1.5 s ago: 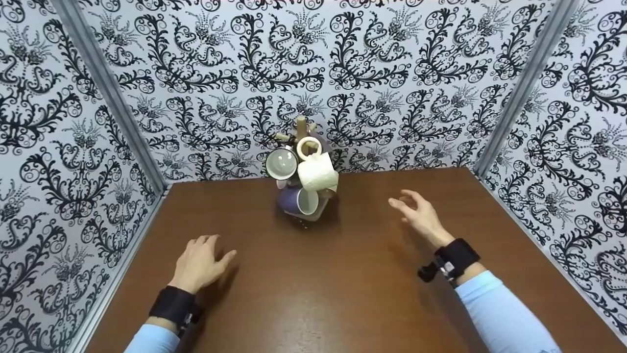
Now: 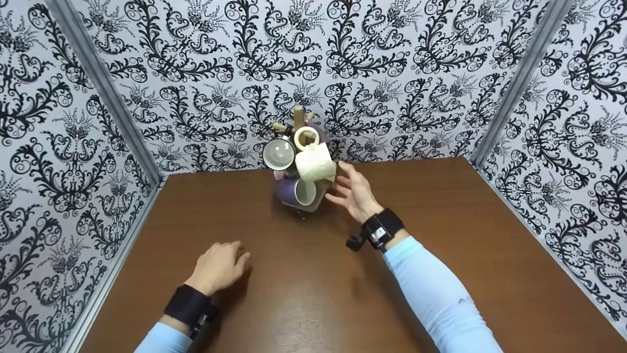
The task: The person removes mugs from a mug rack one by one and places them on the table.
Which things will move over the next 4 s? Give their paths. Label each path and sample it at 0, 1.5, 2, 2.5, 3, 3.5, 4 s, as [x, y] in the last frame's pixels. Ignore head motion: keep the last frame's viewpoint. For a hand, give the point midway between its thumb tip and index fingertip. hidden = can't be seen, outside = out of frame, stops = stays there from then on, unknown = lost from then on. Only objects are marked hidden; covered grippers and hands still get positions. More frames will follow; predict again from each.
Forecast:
pale yellow mug with ring handle: [315, 162] [316, 162] [325, 158] [326, 153] [329, 152] [332, 153] [336, 159]
left hand: [247, 255] [249, 257] [248, 254] [248, 256] [252, 257] [257, 259] [260, 260]
right hand: [344, 167] [323, 157] [331, 148] [328, 144] [330, 141] [333, 142] [336, 148]

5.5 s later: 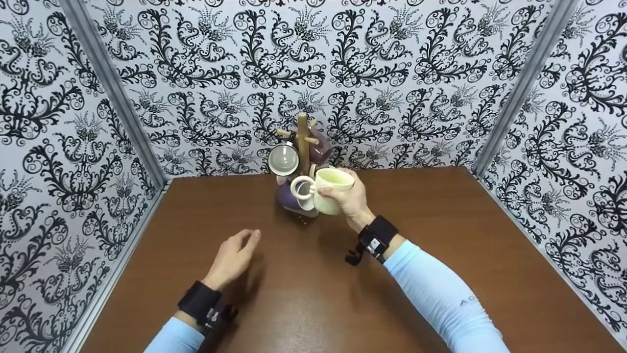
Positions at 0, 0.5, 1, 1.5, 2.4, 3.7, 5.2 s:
pale yellow mug with ring handle: [331, 191] [329, 198] [326, 208] [322, 218] [315, 231] [306, 243] [304, 241]
left hand: [261, 235] [261, 232] [265, 228] [273, 228] [285, 238] [282, 258] [283, 260]
right hand: [330, 183] [327, 190] [322, 201] [317, 211] [310, 226] [301, 241] [303, 239]

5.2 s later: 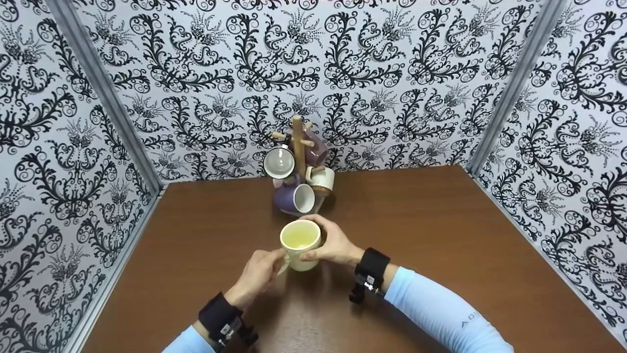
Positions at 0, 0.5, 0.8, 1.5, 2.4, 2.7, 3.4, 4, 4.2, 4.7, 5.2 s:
pale yellow mug with ring handle: [301, 244] [293, 243] [290, 244] [265, 241] [242, 244] [233, 246] [216, 246] stops
left hand: [280, 264] [276, 264] [273, 265] [252, 266] [234, 268] [227, 270] [211, 271] stops
right hand: [300, 242] [306, 240] [306, 242] [315, 243] [320, 243] [321, 244] [324, 244] [325, 241] [327, 239] [329, 238] [332, 235]

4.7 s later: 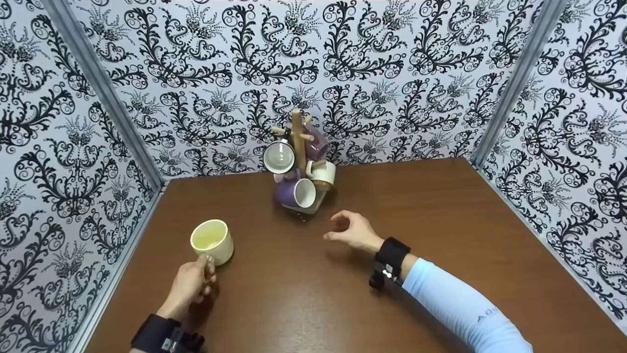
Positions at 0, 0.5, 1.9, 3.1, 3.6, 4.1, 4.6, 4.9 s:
left hand: [212, 268] [211, 268] [202, 250] [223, 250] [230, 253] [242, 259] [251, 268] [254, 271]
right hand: [331, 232] [333, 229] [342, 206] [342, 192] [340, 186] [339, 182] [341, 177] [340, 175]

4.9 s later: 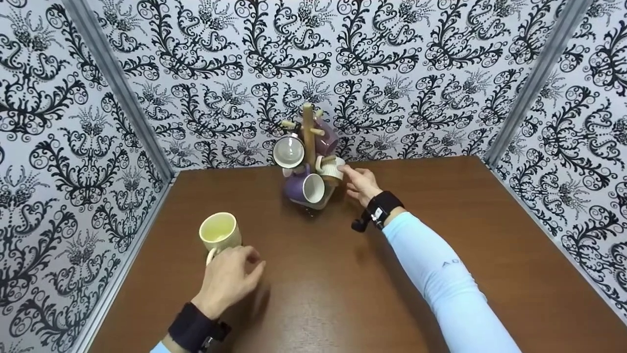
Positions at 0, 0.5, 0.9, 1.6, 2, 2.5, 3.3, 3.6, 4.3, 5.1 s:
white mug with brown base: [332, 171] [332, 171] [331, 172] [329, 176] [329, 176] [329, 177] [336, 175] [341, 175] [353, 173] [354, 170]
left hand: [262, 265] [266, 268] [268, 269] [268, 271] [269, 273] [268, 277] [270, 282] [272, 283] [282, 286] [295, 284]
right hand: [350, 171] [336, 169] [331, 169] [329, 170] [328, 168] [330, 166] [336, 166] [340, 165] [352, 165] [351, 165]

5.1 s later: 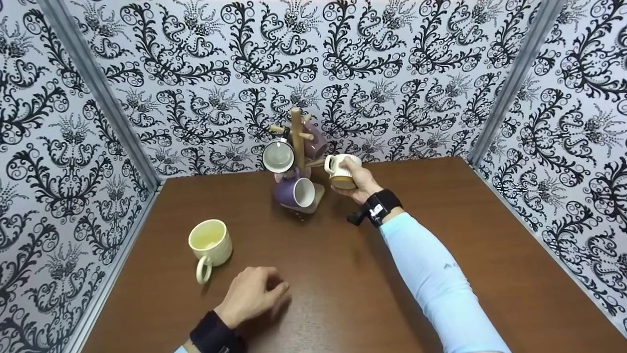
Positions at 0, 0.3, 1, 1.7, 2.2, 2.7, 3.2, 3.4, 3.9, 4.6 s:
white mug with brown base: [344, 173] [343, 175] [337, 184] [333, 193] [326, 204] [318, 216] [313, 227] [312, 228] [309, 231] [306, 234]
left hand: [288, 289] [289, 289] [293, 281] [295, 269] [290, 254] [291, 243] [296, 240] [297, 241] [299, 246] [293, 247]
right hand: [340, 168] [339, 172] [334, 181] [331, 190] [323, 201] [315, 216] [310, 227] [309, 228] [307, 231] [303, 233]

